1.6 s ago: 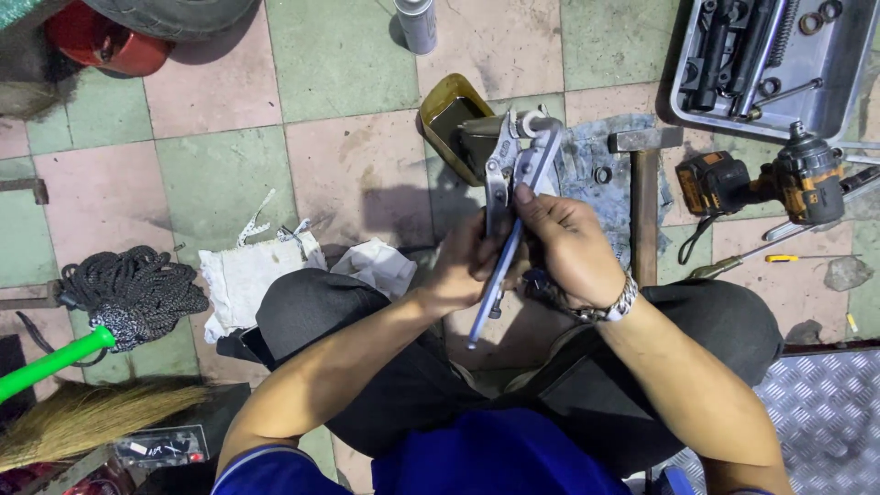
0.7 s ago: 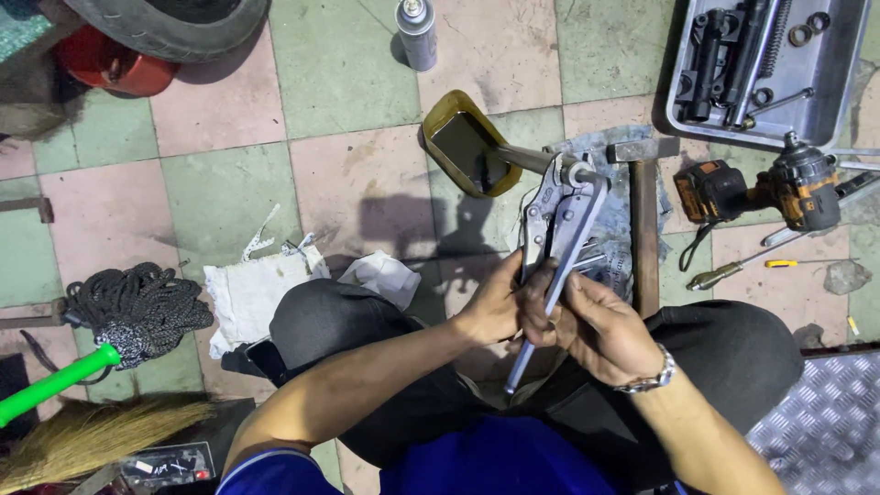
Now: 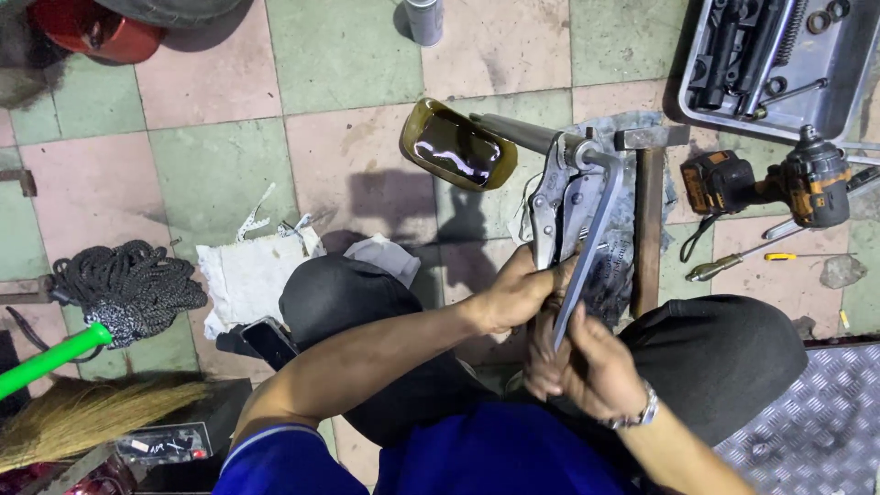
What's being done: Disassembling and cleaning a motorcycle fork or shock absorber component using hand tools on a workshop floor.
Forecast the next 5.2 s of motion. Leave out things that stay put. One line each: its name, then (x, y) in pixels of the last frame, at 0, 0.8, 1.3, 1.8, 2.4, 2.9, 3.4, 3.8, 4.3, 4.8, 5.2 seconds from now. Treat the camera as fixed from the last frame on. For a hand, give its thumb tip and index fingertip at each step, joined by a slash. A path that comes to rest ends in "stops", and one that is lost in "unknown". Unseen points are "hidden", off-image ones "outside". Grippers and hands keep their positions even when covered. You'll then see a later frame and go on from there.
silver locking pliers: (553, 223) (545, 286) (538, 314) (557, 297) (778, 290) (771, 288) (774, 286) (799, 311) (671, 349) (627, 336) (635, 336)
large L-shaped hex key: (586, 256) (584, 318) (581, 352) (596, 324) (862, 307) (851, 302) (843, 304) outside (696, 382) (653, 365) (646, 368)
chrome fork tube: (523, 135) (509, 194) (502, 218) (526, 210) (721, 212) (710, 216) (694, 222) (695, 213) (640, 262) (629, 257) (632, 255)
yellow plastic oil container: (458, 144) (453, 146) (454, 153) (466, 123) stops
silver fork cap bolt: (584, 154) (567, 231) (558, 274) (579, 245) (823, 221) (812, 215) (759, 274) (731, 306) (705, 335) (669, 325) (667, 321)
left hand: (576, 265)/(576, 281) (572, 321)/(573, 328) (569, 352)/(565, 362) (584, 331)/(581, 335) (820, 336)/(816, 360) (806, 319)/(812, 344) (799, 330)/(791, 344) (826, 347)/(817, 364) (665, 378)/(653, 381) (623, 360)/(610, 352) (625, 360)/(617, 350)
right hand: (585, 304)/(555, 335) (582, 388)/(565, 420) (577, 425)/(564, 448) (585, 397)/(569, 426) (800, 390)/(798, 389) (797, 365)/(818, 373) (819, 349)/(834, 383) (840, 376)/(845, 400) (675, 392)/(663, 404) (641, 374)/(624, 373) (687, 374)/(694, 378)

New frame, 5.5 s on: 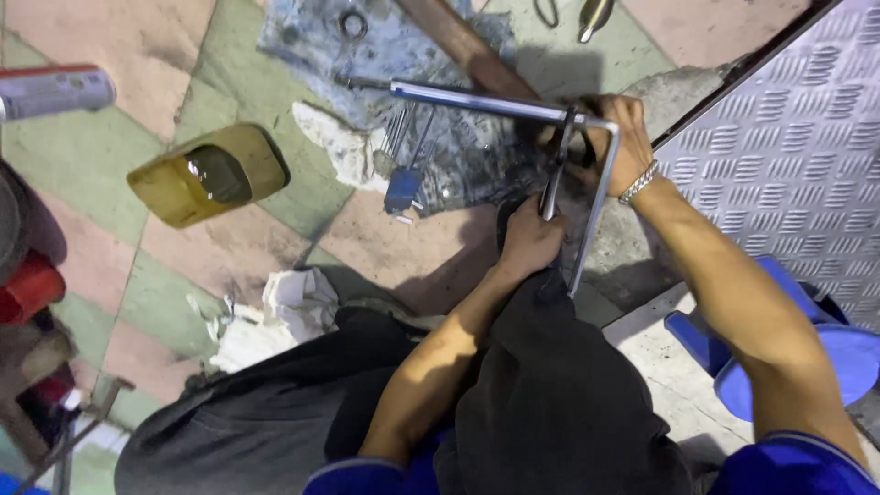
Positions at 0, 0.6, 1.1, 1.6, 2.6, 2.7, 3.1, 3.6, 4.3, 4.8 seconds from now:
silver locking pliers: (557, 176) (557, 175) (554, 177) (555, 175) (554, 179) (553, 177) (546, 176) (556, 175) (548, 204) (439, 219)
large L-shaped hex key: (597, 199) (598, 201) (611, 186) (636, 165) (635, 162) (638, 155) (620, 166) (619, 170) (602, 197) (563, 144)
chrome fork tube: (470, 102) (472, 104) (466, 106) (466, 104) (466, 107) (466, 107) (454, 110) (462, 111) (454, 124) (305, 104)
wooden-handled hammer: (465, 48) (413, 24) outside stops
silver fork cap bolt: (580, 120) (584, 120) (579, 118) (587, 118) (587, 120) (586, 119) (576, 127) (579, 129) (579, 142) (468, 90)
left hand: (559, 217)/(550, 210) (566, 218)/(558, 214) (569, 213)/(554, 200) (567, 212)/(554, 202) (563, 212)/(552, 208) (562, 212)/(553, 207) (559, 212)/(550, 210) (561, 208)/(549, 199) (560, 251)/(557, 241) (469, 297)/(465, 282)
right hand: (565, 164)/(561, 119) (644, 89)/(672, 76) (613, 214)/(598, 232) (641, 186)/(639, 215) (632, 152)/(640, 184) (628, 153)/(642, 186) (616, 177)/(613, 206) (622, 187)/(640, 205) (575, 230)/(587, 234) (524, 187)/(534, 165)

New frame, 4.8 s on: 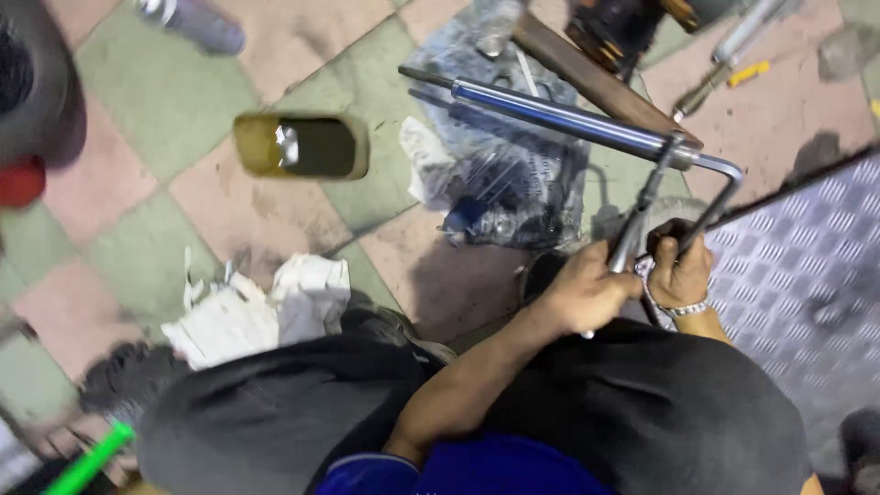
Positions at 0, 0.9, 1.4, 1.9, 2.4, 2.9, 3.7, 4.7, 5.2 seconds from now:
silver locking pliers: (635, 223) (288, 218) (259, 215) (277, 211) (306, 192) (301, 198) (318, 183) (269, 201) (285, 202)
large L-shaped hex key: (707, 217) (365, 153) (367, 25) (33, 101) (210, 193) outside (255, 154) (217, 22) (180, 63)
chrome fork tube: (553, 115) (219, 174) (194, 181) (211, 180) (228, 149) (235, 158) (238, 134) (197, 160) (214, 162)
silver fork cap bolt: (685, 157) (266, 123) (287, 87) (235, 114) (146, 160) (308, 83) (189, 130) (208, 111) (159, 148)
left hand: (634, 282)/(624, 275) (334, 255)/(333, 249) (305, 244)/(302, 243) (325, 244)/(325, 245) (342, 222)/(343, 218) (343, 238)/(345, 231) (362, 224)/(367, 226) (318, 236)/(317, 231) (330, 235)/(330, 234)
right hand: (665, 235)/(671, 225) (432, 243)/(425, 213) outside/(473, 4) (98, 119)/(59, 92) (263, 271)/(246, 240) outside (286, 196)/(239, 120) (196, 30)/(261, 48) outside

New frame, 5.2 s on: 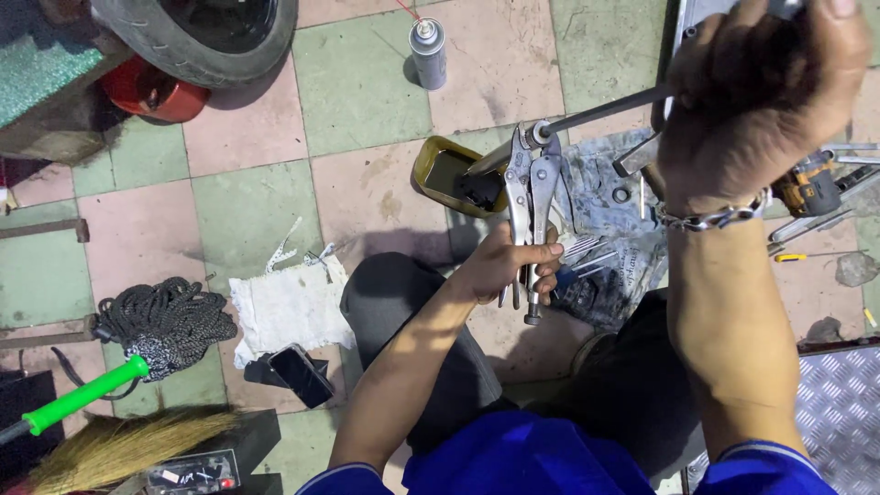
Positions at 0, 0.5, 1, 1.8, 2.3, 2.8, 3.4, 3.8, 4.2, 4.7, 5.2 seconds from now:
large L-shaped hex key: (646, 98) (646, 92) (679, 58) (639, 53) (642, 39) (627, 59) (710, 103) (606, 170) (589, 204) stops
chrome fork tube: (492, 158) (490, 158) (488, 157) (482, 158) (477, 160) (489, 159) (504, 144) (504, 145) stops
silver fork cap bolt: (540, 133) (542, 133) (532, 128) (528, 133) (524, 133) (550, 137) (554, 129) (550, 128) (547, 131) (501, 131) (486, 137)
left hand: (560, 250)/(553, 250) (560, 249)/(555, 249) (557, 245)/(550, 245) (552, 244)/(546, 242) (553, 244)/(547, 244) (562, 252)/(556, 250) (563, 252)/(557, 249) (564, 249)/(559, 244) (565, 250)/(556, 247) (518, 240)/(489, 238) (473, 150)/(472, 124)
right hand: (825, 8)/(764, 46) outside/(762, 11) outside outside/(713, 21) (824, 1)/outside outside/(816, 23) (708, 105)/(718, 130) (572, 222)/(575, 213) (563, 234)/(563, 224) (514, 209)/(501, 185) (503, 206)/(490, 188)

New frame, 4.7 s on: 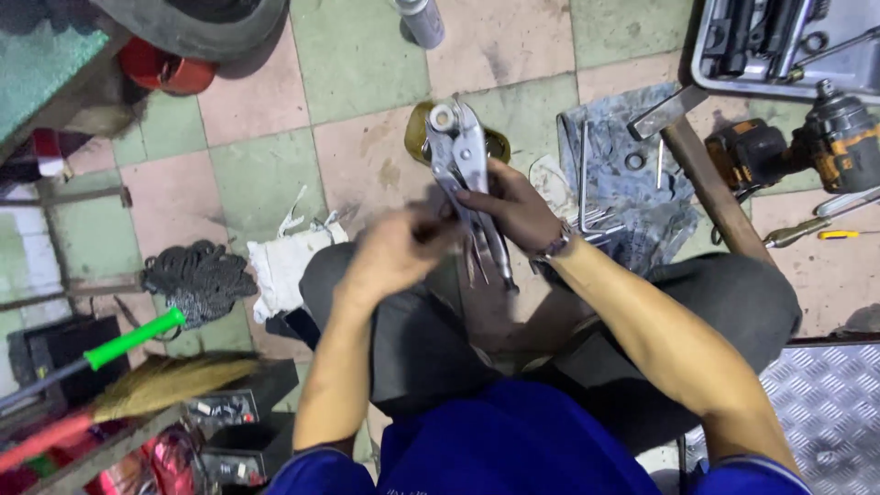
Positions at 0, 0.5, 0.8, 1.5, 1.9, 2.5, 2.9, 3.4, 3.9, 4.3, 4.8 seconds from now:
silver fork cap bolt: (443, 118) (427, 126) (429, 130) (429, 123) (427, 122) (424, 123) (422, 124) (424, 123) (422, 129) stops
left hand: (462, 230)/(439, 227) (414, 141)/(411, 115) (432, 145)/(411, 124) (439, 134)/(417, 118) (440, 127)/(411, 122) (438, 109)/(406, 117) (437, 129)/(412, 119) (428, 138)/(408, 115) (429, 137)/(405, 118) (434, 122)/(398, 125) (431, 129)/(400, 128)

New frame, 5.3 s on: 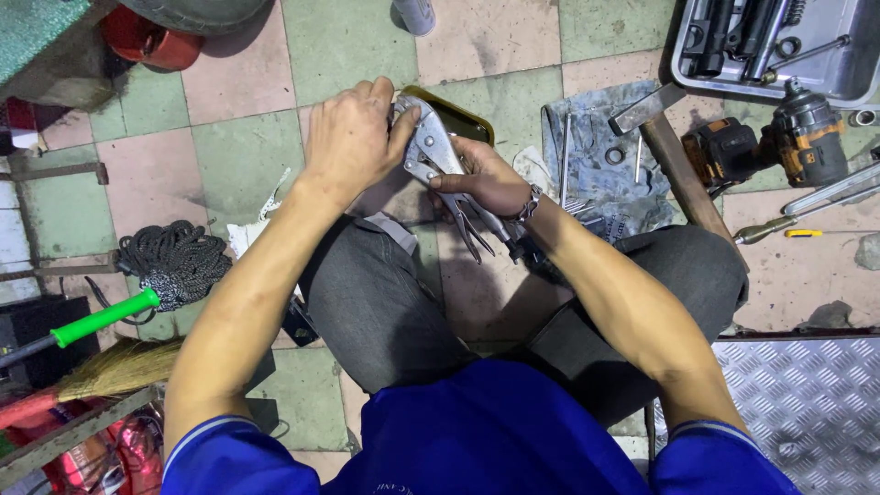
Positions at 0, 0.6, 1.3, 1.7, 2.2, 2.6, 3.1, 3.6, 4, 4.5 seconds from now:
silver fork cap bolt: (397, 109) (401, 109) (397, 107) (402, 109) (409, 112) (397, 102) (398, 105) (399, 108) (399, 110) (358, 101)
left hand: (416, 112)/(386, 103) (412, 117)/(387, 102) (417, 101)/(381, 108) (419, 108)/(391, 102) (408, 124)/(400, 96) (419, 97)/(381, 109) (414, 100)/(384, 100) (413, 104)/(384, 99) (413, 119)/(387, 101) (392, 86)/(379, 104)

